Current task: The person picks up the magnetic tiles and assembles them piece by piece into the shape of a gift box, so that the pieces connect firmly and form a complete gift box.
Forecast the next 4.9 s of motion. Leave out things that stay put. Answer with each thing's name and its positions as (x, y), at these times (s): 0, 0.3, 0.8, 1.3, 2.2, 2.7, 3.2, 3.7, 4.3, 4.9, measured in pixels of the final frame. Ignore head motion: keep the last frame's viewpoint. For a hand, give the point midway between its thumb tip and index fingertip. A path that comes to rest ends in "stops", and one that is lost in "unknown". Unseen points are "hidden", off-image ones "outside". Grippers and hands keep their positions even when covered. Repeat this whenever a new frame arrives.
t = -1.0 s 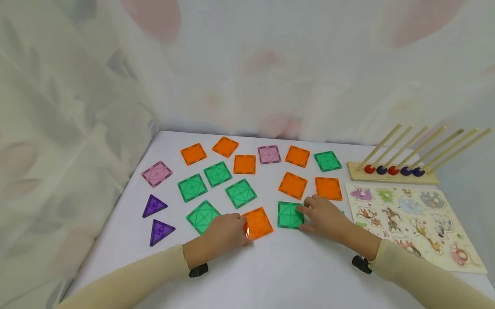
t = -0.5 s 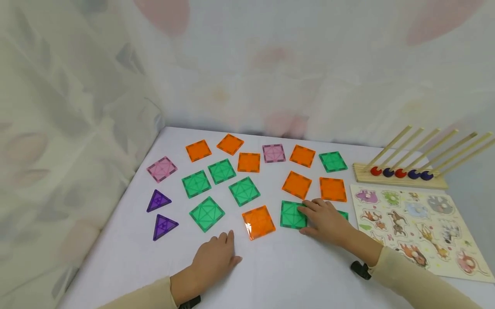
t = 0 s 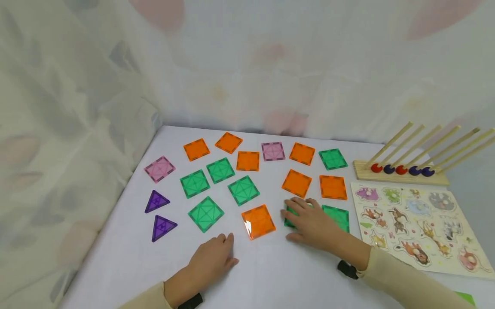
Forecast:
green square magnetic tile: (243, 191) (243, 191) (243, 191) (243, 191) (244, 191) (245, 191) (260, 188) (264, 193) stops
orange square magnetic tile: (297, 184) (297, 184) (297, 184) (297, 184) (296, 183) (296, 183) (301, 182) (301, 182) (292, 187) (288, 193)
left hand: (231, 253) (231, 271) (227, 274) (232, 260) (230, 206) (233, 199) (249, 190) (253, 189) (234, 224) (229, 223)
right hand: (278, 226) (253, 223) (291, 217) (293, 219) (294, 198) (295, 187) (301, 188) (300, 186) (289, 188) (302, 195)

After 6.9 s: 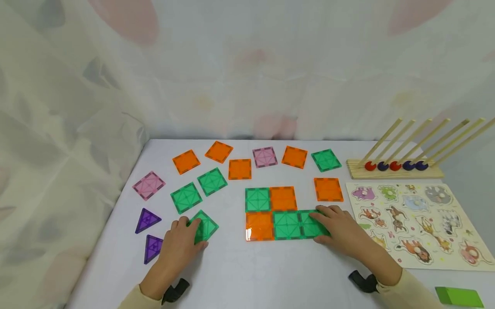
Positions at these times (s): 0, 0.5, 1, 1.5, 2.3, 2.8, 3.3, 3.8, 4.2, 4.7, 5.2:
orange square magnetic tile: (328, 190) (328, 189) (321, 190) (309, 199) stops
green square magnetic tile: (201, 227) (203, 227) (202, 228) (203, 228) (226, 205) (234, 201) stops
green square magnetic tile: (186, 197) (186, 197) (186, 197) (186, 197) (186, 197) (186, 197) (188, 198) (203, 224) (218, 230) (222, 232) (233, 226)
left hand: (197, 233) (197, 233) (197, 234) (197, 234) (219, 210) (229, 204) (182, 197) (197, 229) (213, 238) (224, 239) (234, 235)
right hand: (309, 227) (322, 195) (315, 195) (302, 200) (302, 202) (303, 201) (309, 236) (308, 258) (304, 264) (296, 267) (293, 265)

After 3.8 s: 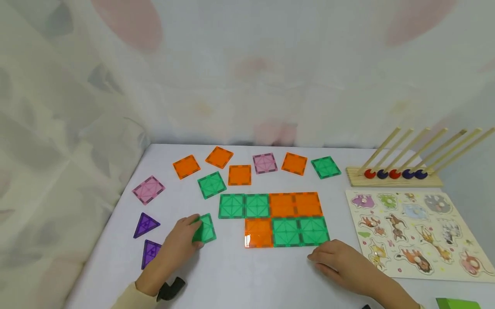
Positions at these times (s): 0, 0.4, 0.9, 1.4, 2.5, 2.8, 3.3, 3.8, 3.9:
green square magnetic tile: (202, 229) (217, 235) (221, 238) (232, 232) stops
orange square magnetic tile: (240, 175) (240, 175) (240, 175) (240, 175) (240, 175) (241, 175) (241, 177) (247, 182) (248, 182)
orange square magnetic tile: (295, 164) (295, 164) (295, 164) (295, 164) (295, 164) (292, 163) (293, 165) (290, 175) (290, 175)
left hand: (196, 234) (212, 244) (223, 245) (233, 241) (230, 195) (231, 184) (235, 184) (248, 183) (251, 181)
right hand: (308, 265) (303, 271) (295, 274) (292, 272) (288, 185) (284, 165) (286, 168) (280, 178) (279, 179)

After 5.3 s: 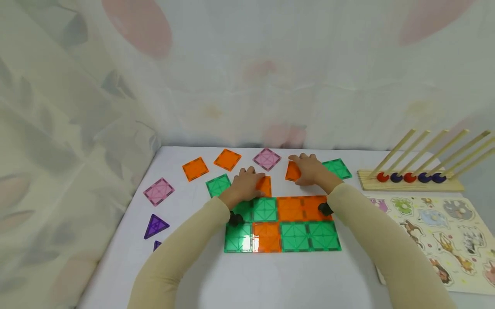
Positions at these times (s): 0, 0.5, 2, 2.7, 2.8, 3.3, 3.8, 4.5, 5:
orange square magnetic tile: (266, 237) (266, 237) (266, 237) (266, 237) (266, 237) (266, 237) (261, 234) (252, 233) (252, 233)
green square magnetic tile: (295, 236) (295, 236) (295, 236) (295, 236) (295, 236) (295, 236) (289, 235) (279, 233) (279, 233)
green square magnetic tile: (265, 209) (265, 209) (265, 209) (265, 209) (265, 209) (265, 209) (260, 207) (251, 206) (251, 206)
orange square magnetic tile: (290, 209) (290, 209) (290, 209) (290, 209) (290, 209) (290, 209) (286, 206) (276, 206) (276, 206)
green square magnetic tile: (323, 236) (323, 236) (323, 236) (323, 236) (323, 236) (323, 236) (319, 235) (308, 233) (308, 233)
orange square magnetic tile: (315, 208) (315, 208) (315, 208) (315, 208) (315, 208) (315, 208) (312, 207) (302, 205) (302, 205)
green square magnetic tile: (242, 211) (242, 211) (242, 211) (242, 211) (242, 211) (242, 211) (234, 207) (226, 206) (226, 206)
green square magnetic tile: (238, 238) (238, 238) (238, 238) (238, 238) (238, 238) (238, 238) (233, 234) (223, 233) (223, 233)
orange square magnetic tile: (261, 186) (262, 187) (263, 187) (263, 187) (263, 187) (263, 187) (260, 185) (251, 184) (251, 184)
orange square magnetic tile: (296, 172) (296, 174) (286, 185) (287, 186) (287, 186) (287, 186) (283, 184) (275, 183) (275, 183)
green square magnetic tile: (219, 186) (219, 186) (220, 187) (217, 194) (214, 196) (210, 210) (207, 204) (198, 209) (190, 221)
green square magnetic tile: (337, 169) (337, 169) (337, 169) (341, 177) (344, 183) (342, 192) (337, 191) (335, 206) (339, 223)
left hand: (260, 185) (256, 183) (210, 195) (209, 199) (206, 203) (210, 220) (213, 215) (203, 218) (186, 228)
right hand: (287, 170) (289, 174) (282, 184) (327, 181) (329, 187) (326, 208) (320, 208) (320, 226) (331, 240)

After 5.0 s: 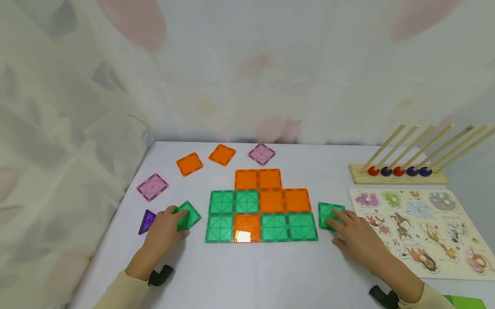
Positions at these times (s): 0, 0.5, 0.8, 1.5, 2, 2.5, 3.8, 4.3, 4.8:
green square magnetic tile: (186, 216) (195, 259) (212, 280) (248, 257) stops
green square magnetic tile: (332, 216) (332, 222) (333, 231) (336, 252) (316, 272) (278, 257) stops
left hand: (182, 223) (190, 269) (208, 294) (242, 264) (240, 267) (239, 266) (197, 209) (193, 209) (191, 210)
right hand: (325, 233) (329, 232) (331, 243) (332, 265) (314, 288) (276, 273) (311, 217) stops

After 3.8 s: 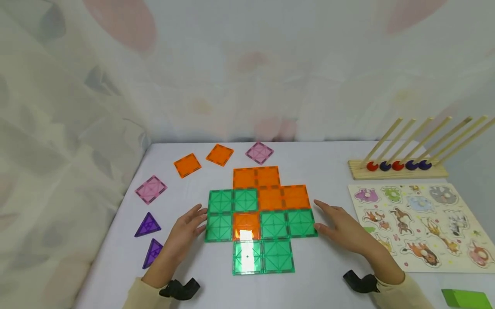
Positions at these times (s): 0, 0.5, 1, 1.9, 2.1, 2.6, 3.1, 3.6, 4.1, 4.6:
orange square magnetic tile: (268, 176) (268, 176) (268, 176) (268, 176) (268, 176) (268, 176) (268, 176) (268, 176) (262, 181) (257, 185)
left hand: (196, 210) (192, 210) (189, 211) (193, 214) (196, 213) (207, 212) (212, 211) (215, 210) stops
right hand: (310, 215) (311, 216) (311, 217) (312, 216) (312, 217) (305, 205) (259, 172) (246, 172) stops

